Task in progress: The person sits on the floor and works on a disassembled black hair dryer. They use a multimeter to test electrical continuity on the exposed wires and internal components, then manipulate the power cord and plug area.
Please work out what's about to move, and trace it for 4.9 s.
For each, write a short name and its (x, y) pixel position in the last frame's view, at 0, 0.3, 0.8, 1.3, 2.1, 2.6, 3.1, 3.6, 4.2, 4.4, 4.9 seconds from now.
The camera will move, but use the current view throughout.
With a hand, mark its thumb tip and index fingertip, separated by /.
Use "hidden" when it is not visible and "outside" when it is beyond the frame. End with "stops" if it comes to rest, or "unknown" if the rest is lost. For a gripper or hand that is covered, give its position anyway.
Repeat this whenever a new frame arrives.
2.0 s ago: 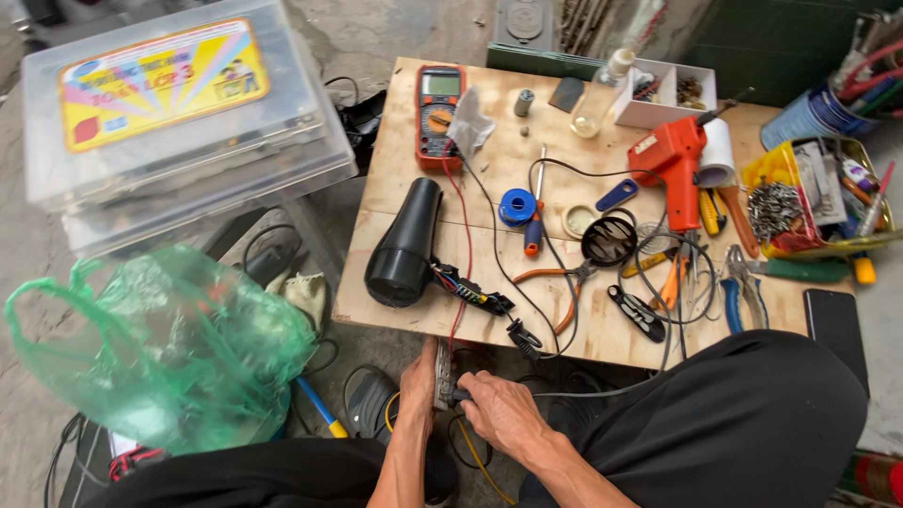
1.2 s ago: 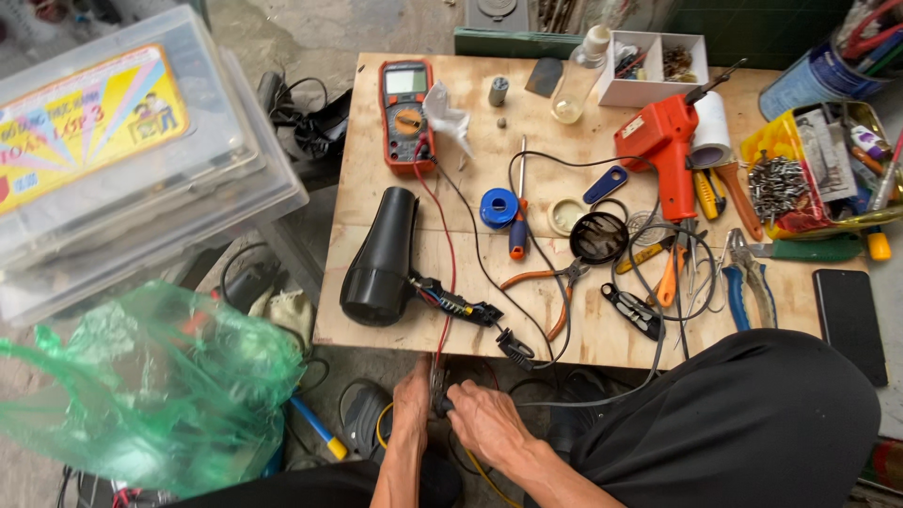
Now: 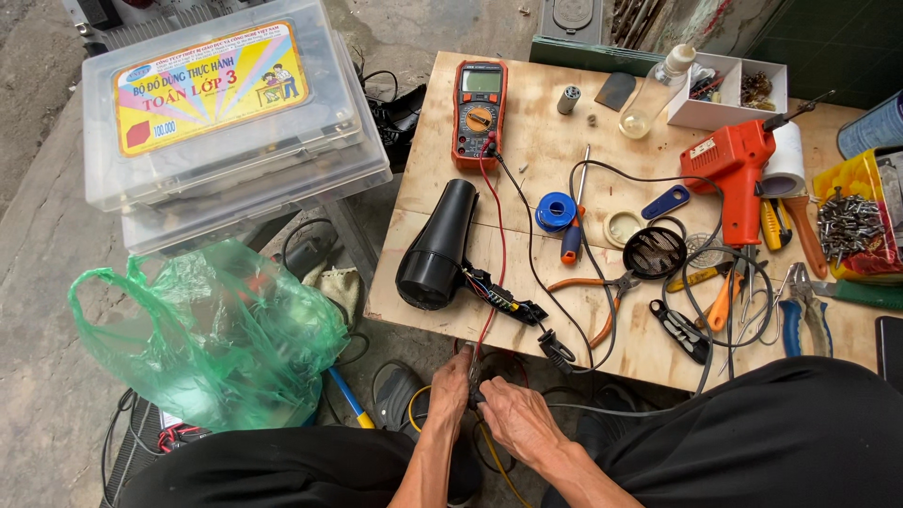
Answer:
left hand: (466, 346)/(479, 358) (464, 343)/(475, 351) (472, 348)/(476, 350) (413, 263)/(405, 281) (451, 278)/(416, 265) stops
right hand: (483, 404)/(491, 407) (482, 404)/(490, 407) (483, 406)/(490, 407) (495, 407)/(500, 404) (424, 125)/(425, 159) (417, 156)/(416, 187) (422, 152)/(421, 182) (426, 148)/(426, 180) stops

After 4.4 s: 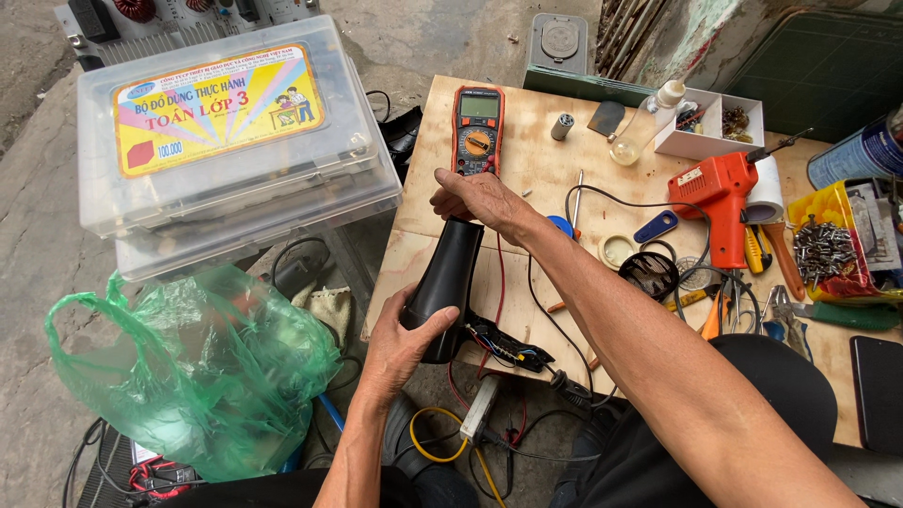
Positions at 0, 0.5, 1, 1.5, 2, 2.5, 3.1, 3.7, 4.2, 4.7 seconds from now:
black hair dryer: (446, 289) (448, 287) (447, 289) (448, 289) (445, 291) (444, 288) (443, 274) (449, 300) (441, 309) (438, 305)
left hand: (458, 309)/(420, 286) (457, 307)/(419, 284) (458, 308)/(421, 285) (458, 307)/(421, 285) (461, 305)/(424, 283) (463, 303)/(425, 286) (478, 250)/(442, 267) (489, 305)/(446, 274) stops
right hand: (433, 170)/(429, 204) (435, 171)/(428, 204) (430, 172)/(425, 205) (428, 173)/(422, 205) (433, 224)/(471, 208) (437, 225)/(473, 199) (437, 178)/(455, 179) (453, 178)/(417, 223) (458, 202)/(426, 224) (458, 210)/(425, 220)

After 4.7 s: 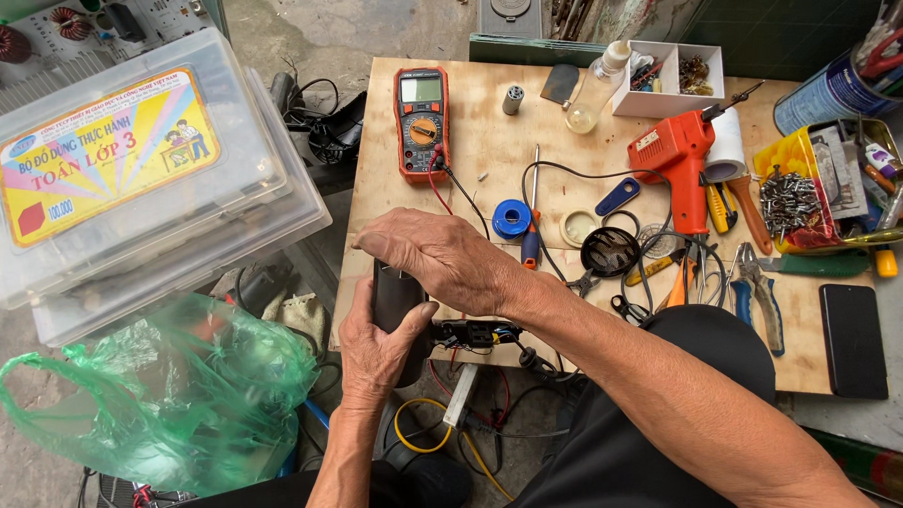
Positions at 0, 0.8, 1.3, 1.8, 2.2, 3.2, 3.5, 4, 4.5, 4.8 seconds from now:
black hair dryer: (399, 308) (401, 290) (412, 292) (412, 294) (414, 293) (417, 295) (428, 295) stops
left hand: (434, 308)/(394, 284) (428, 291)/(392, 278) (442, 284)/(400, 271) (447, 289)/(402, 273) (449, 295)/(405, 275) (453, 300)/(404, 276) (466, 310)/(414, 276) (459, 308)/(409, 275) stops
right hand: (372, 237)/(347, 245) (495, 217)/(472, 211) (515, 331)/(505, 322) (508, 332)/(493, 324) (512, 328)/(494, 315) (525, 285)/(513, 280) (421, 223)/(392, 212) (402, 211)/(372, 210) (416, 205)/(379, 164) (416, 206)/(398, 180)

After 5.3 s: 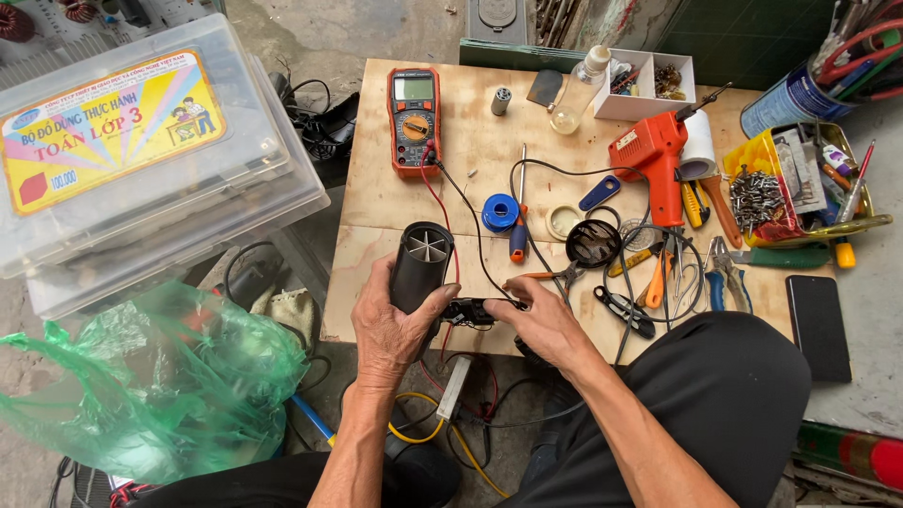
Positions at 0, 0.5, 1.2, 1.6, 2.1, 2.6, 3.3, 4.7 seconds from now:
black hair dryer: (422, 274) (424, 274) (430, 331) (428, 343) (428, 345) (417, 340) (409, 332) (425, 326)
left hand: (459, 290)/(408, 259) (460, 291)/(409, 258) (466, 353)/(414, 301) (463, 363)/(415, 310) (463, 362)/(416, 312) (457, 357)/(408, 306) (448, 350)/(397, 298) (458, 345)/(412, 292)
right hand: (481, 302)/(506, 283) (479, 315)/(497, 296) (485, 317)/(499, 285) (489, 316)/(505, 282) (493, 313)/(507, 279) (505, 307)/(507, 276) (500, 307)/(509, 273) (491, 275)/(488, 218)

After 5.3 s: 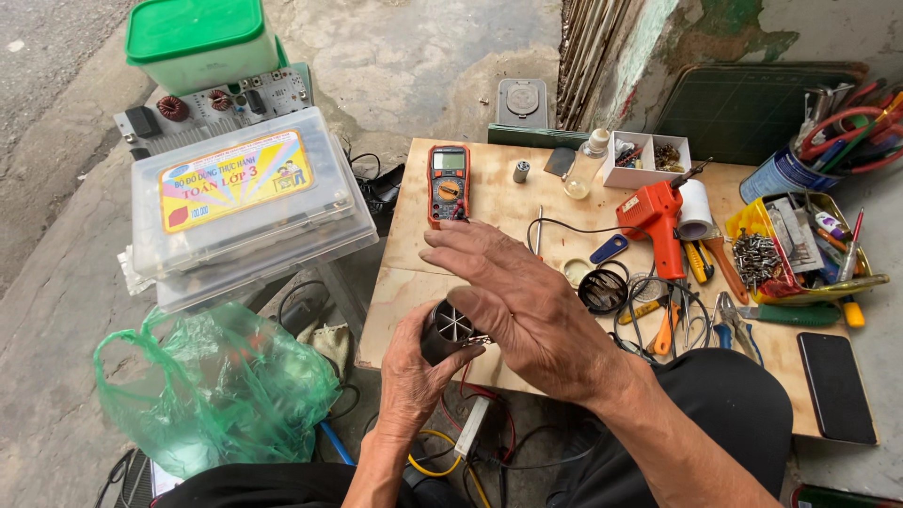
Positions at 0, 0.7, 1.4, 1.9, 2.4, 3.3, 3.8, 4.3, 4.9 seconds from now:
right hand: (460, 297)/(424, 259) (502, 240)/(489, 220) (500, 330)/(518, 311) (503, 333)/(518, 314) (514, 321)/(516, 314) (490, 326)/(496, 315) (490, 326)/(495, 316) (498, 327)/(497, 318) (510, 317)/(501, 308)

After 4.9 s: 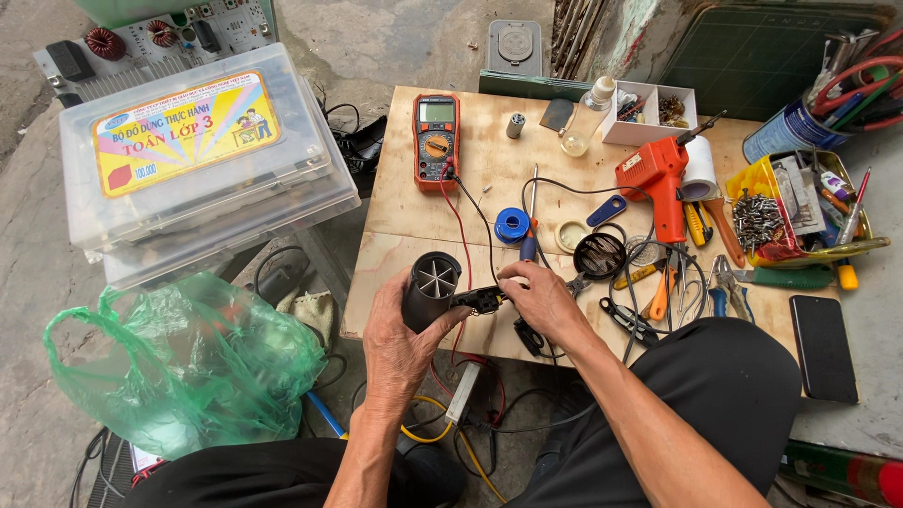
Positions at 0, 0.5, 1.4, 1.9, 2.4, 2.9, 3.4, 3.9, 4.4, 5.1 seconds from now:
black hair dryer: (432, 289) (438, 295) (449, 315) (448, 310) (424, 308) (419, 309) (421, 310) (424, 286) (415, 277) (415, 282)
left hand: (470, 312)/(420, 272) (473, 314)/(425, 278) (480, 329)/(433, 293) (479, 325)/(432, 288) (454, 319)/(414, 292) (454, 321)/(413, 289) (454, 324)/(412, 282) (460, 304)/(420, 264) (453, 294)/(416, 257) (452, 300)/(415, 262)
right hand: (505, 286)/(495, 275) (507, 297)/(493, 293) (482, 292)/(495, 295) (507, 282)/(507, 289) (508, 276)/(509, 293) (501, 290)/(507, 284) (493, 293)/(505, 290) (496, 293)/(503, 289) (502, 288)/(503, 281) (491, 291)/(500, 289)

